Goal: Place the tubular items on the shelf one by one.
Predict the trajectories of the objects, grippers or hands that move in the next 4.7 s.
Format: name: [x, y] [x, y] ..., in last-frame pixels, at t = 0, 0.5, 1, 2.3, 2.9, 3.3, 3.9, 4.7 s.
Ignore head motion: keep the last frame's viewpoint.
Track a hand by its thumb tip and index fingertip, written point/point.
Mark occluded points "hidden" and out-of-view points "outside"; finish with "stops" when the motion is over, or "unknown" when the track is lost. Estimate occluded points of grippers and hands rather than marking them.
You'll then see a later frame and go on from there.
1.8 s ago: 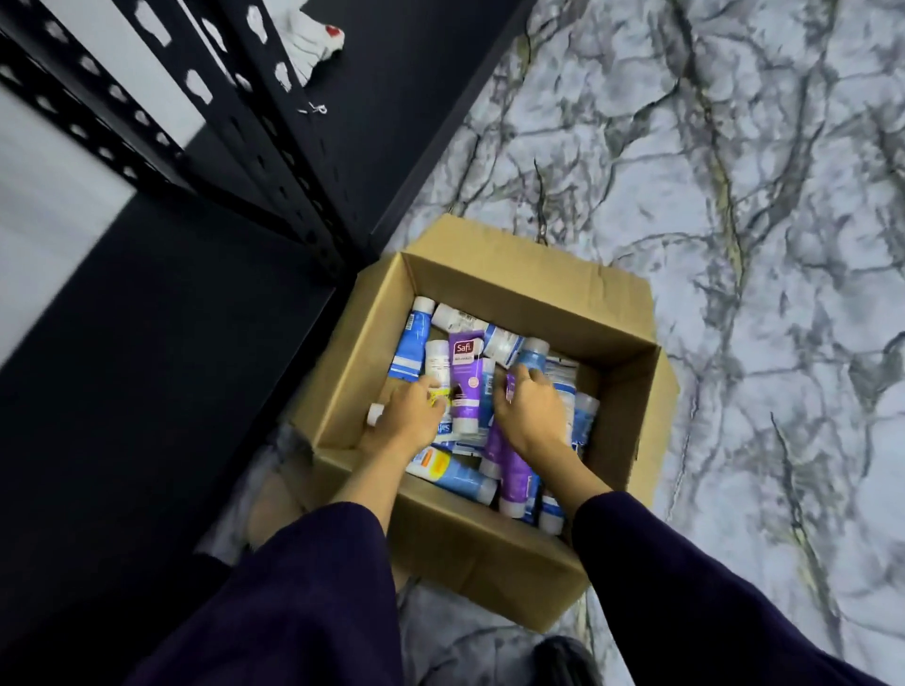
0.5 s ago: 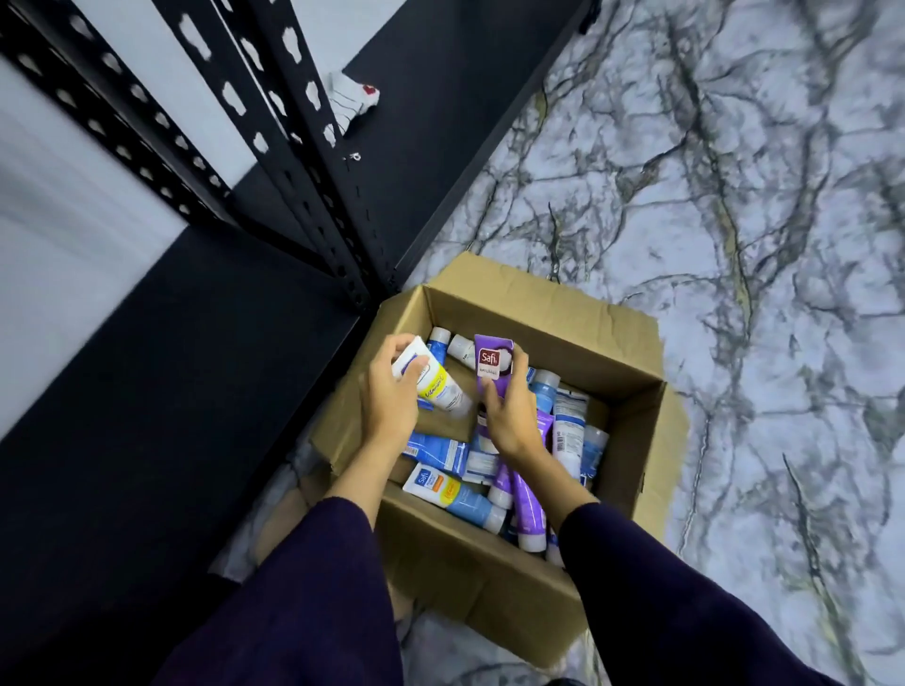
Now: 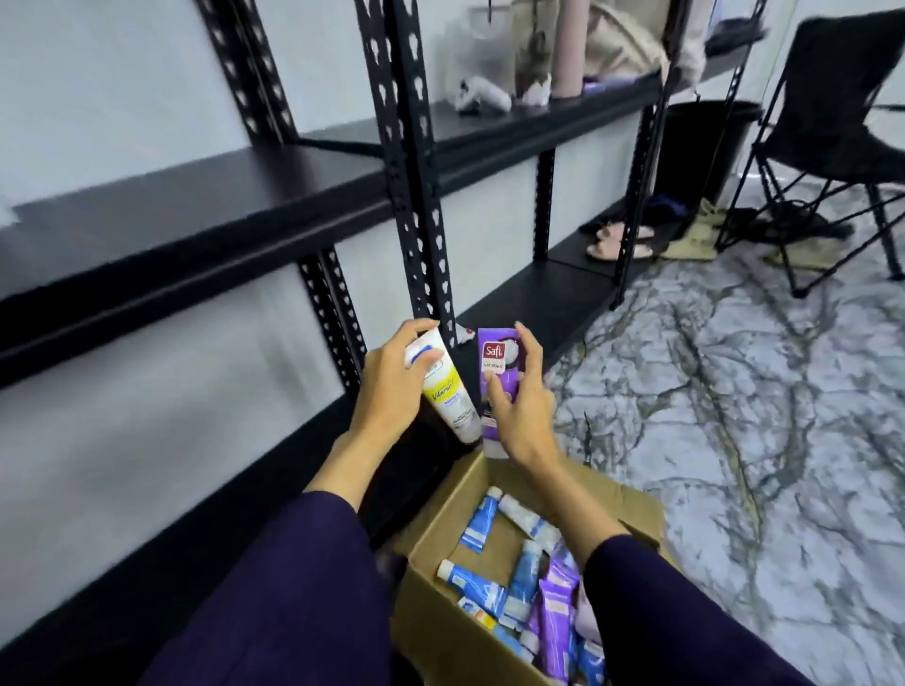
white tube with yellow band: [444, 386] outside outside [16, 119] [14, 129] stops
purple Safi tube: [496, 389] [39, 82] outside [79, 104] [85, 112] stops
left hand: [436, 352]/[441, 328] outside outside [70, 184]/outside [37, 151]/[35, 128] [328, 202]/[333, 220] [534, 447]/[530, 454] [484, 524]/[485, 504]
right hand: [494, 375]/[516, 325] outside outside [112, 177]/[83, 72] [125, 167]/[135, 135] [396, 235]/[404, 240] [567, 455]/[567, 449] [525, 521]/[529, 505]

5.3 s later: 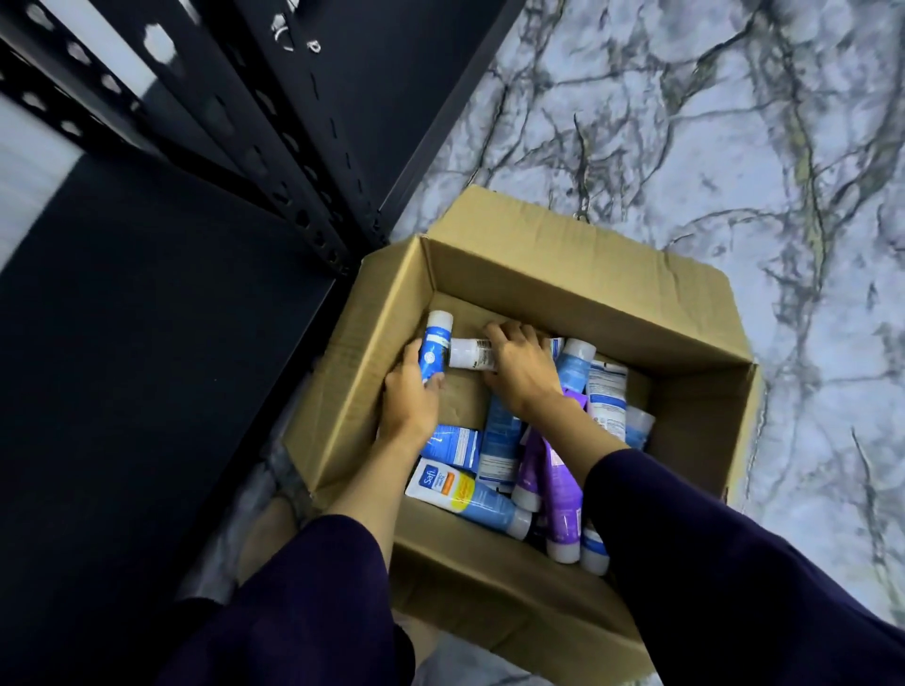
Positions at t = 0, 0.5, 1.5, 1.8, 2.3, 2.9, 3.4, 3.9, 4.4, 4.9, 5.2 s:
blue Safi tube: [433, 351] [431, 289] [386, 328] [379, 344] hidden hidden hidden hidden hidden hidden hidden
white tube with blue stripe: [495, 354] [496, 361] [459, 348] [466, 342] hidden hidden hidden hidden hidden hidden hidden
left hand: [436, 370]/[418, 337] [425, 289]/[417, 285] [411, 297]/[368, 254] [403, 301]/[355, 257] unknown
right hand: [489, 368]/[488, 327] [492, 380]/[475, 346] [447, 378]/[466, 325] [447, 361]/[472, 315] unknown

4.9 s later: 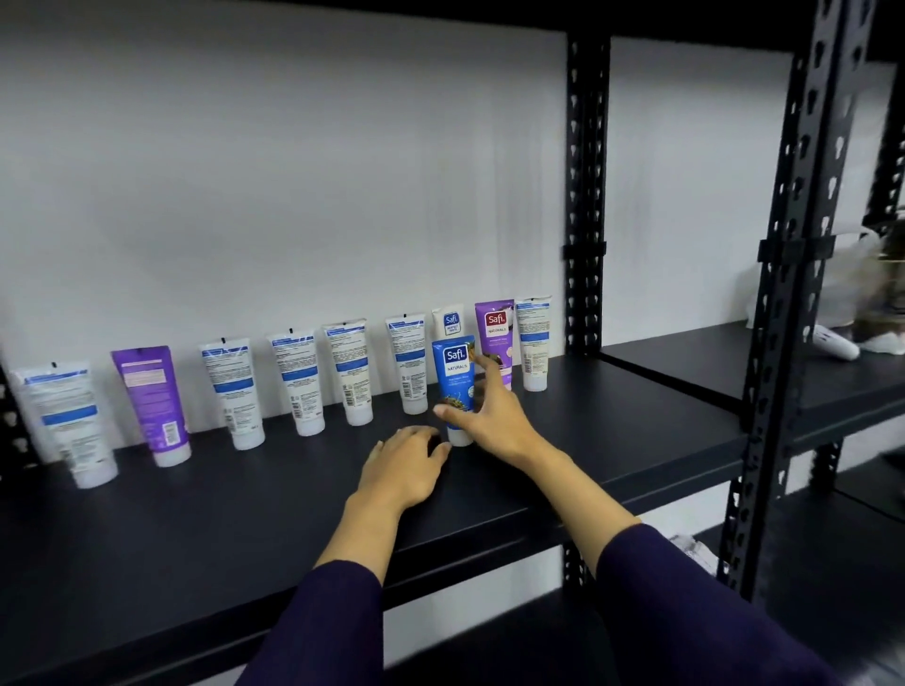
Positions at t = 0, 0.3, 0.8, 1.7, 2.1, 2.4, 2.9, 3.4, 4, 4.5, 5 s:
blue Safi tube: [455, 386] [543, 360] [570, 340] stops
purple Safi tube: outside outside outside outside outside outside outside outside outside outside [527, 536]
white tube with blue stripe: outside outside outside outside outside outside outside outside outside outside [660, 500]
left hand: [447, 439]/[438, 424] [454, 439]/[446, 424] [462, 434]/[456, 422] [590, 434]/[587, 424] outside outside outside outside outside outside [519, 460]/[497, 408]
right hand: [441, 407]/[469, 356] [522, 384]/[557, 342] [562, 369]/[591, 332] [640, 423]/[635, 407] outside outside outside outside outside outside [611, 506]/[643, 443]

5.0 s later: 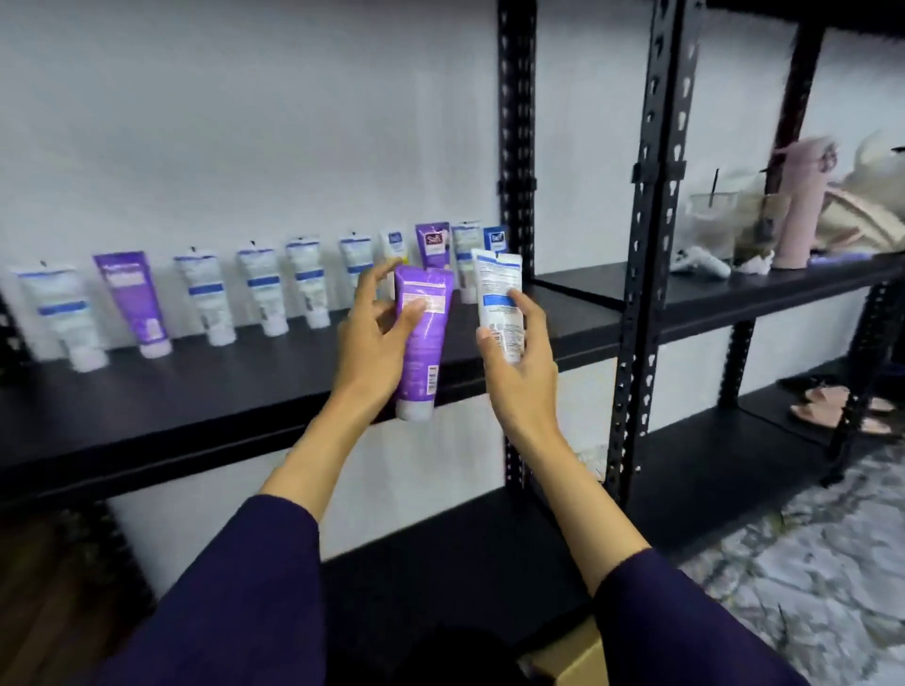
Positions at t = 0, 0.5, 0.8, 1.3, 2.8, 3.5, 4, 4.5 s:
purple Safi tube: [420, 341] [181, 320] [165, 327] [47, 329] [24, 313] [9, 320] stops
white tube with blue stripe: [499, 307] [253, 279] [257, 309] [180, 314] [91, 302] stops
left hand: [420, 302]/[404, 265] [194, 291]/[165, 252] [177, 307]/[117, 261] [112, 373]/[37, 292] [85, 374]/[55, 318] [316, 330]/[321, 336] [683, 490]/[680, 492] [690, 657]/[692, 659]
right hand: [483, 332]/[508, 291] [259, 315]/[286, 248] [267, 350]/[298, 272] [214, 369]/[215, 272] [146, 359]/[114, 294] [383, 345]/[387, 326] [734, 502]/[732, 491] outside

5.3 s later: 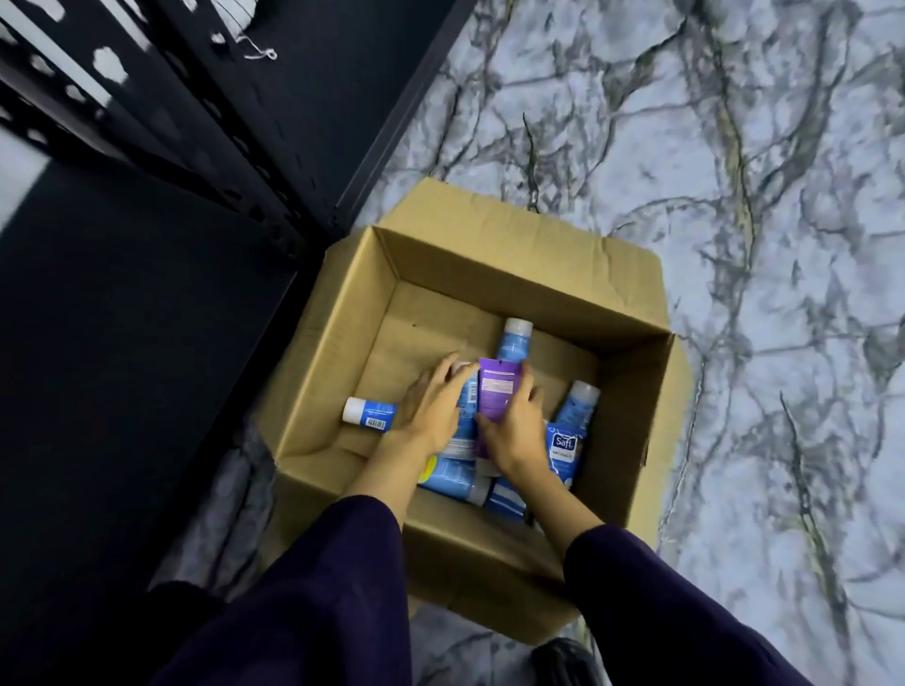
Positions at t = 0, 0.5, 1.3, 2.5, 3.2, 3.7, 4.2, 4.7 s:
light blue tube with white end: [464, 413] [455, 422] [394, 319] hidden hidden hidden hidden hidden
purple Safi tube: [496, 400] [504, 397] [506, 338] hidden hidden hidden hidden hidden
left hand: [453, 406]/[476, 359] [438, 421]/[455, 374] [412, 362]/[387, 282] unknown
right hand: [483, 415]/[524, 360] [488, 403]/[523, 368] [482, 345]/[510, 274] unknown

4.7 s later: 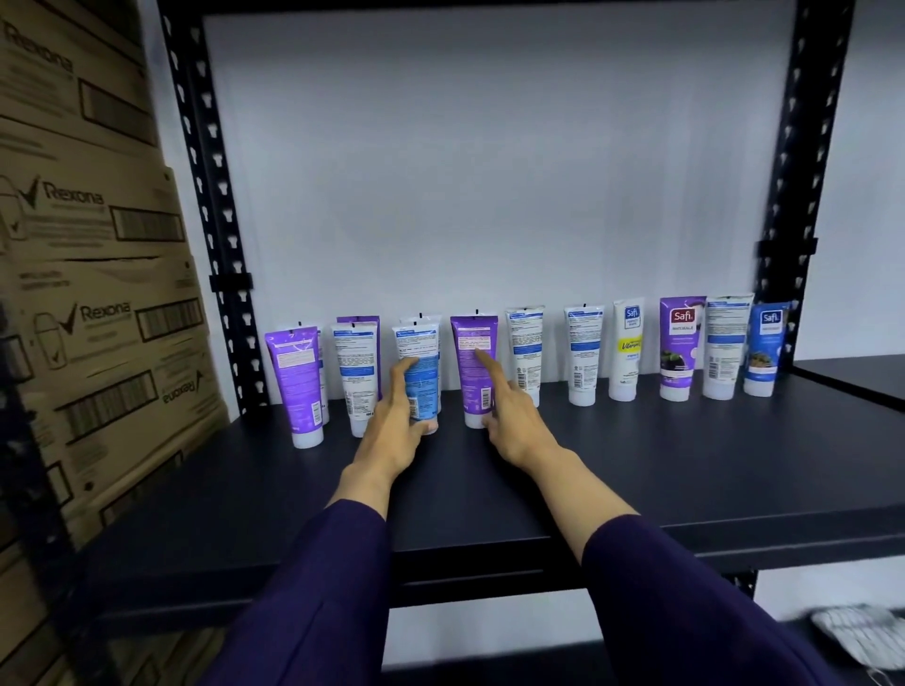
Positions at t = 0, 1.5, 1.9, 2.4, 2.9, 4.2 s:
left hand: [433, 426]/[418, 358] outside outside outside outside outside
right hand: [490, 418]/[478, 347] outside outside outside outside outside

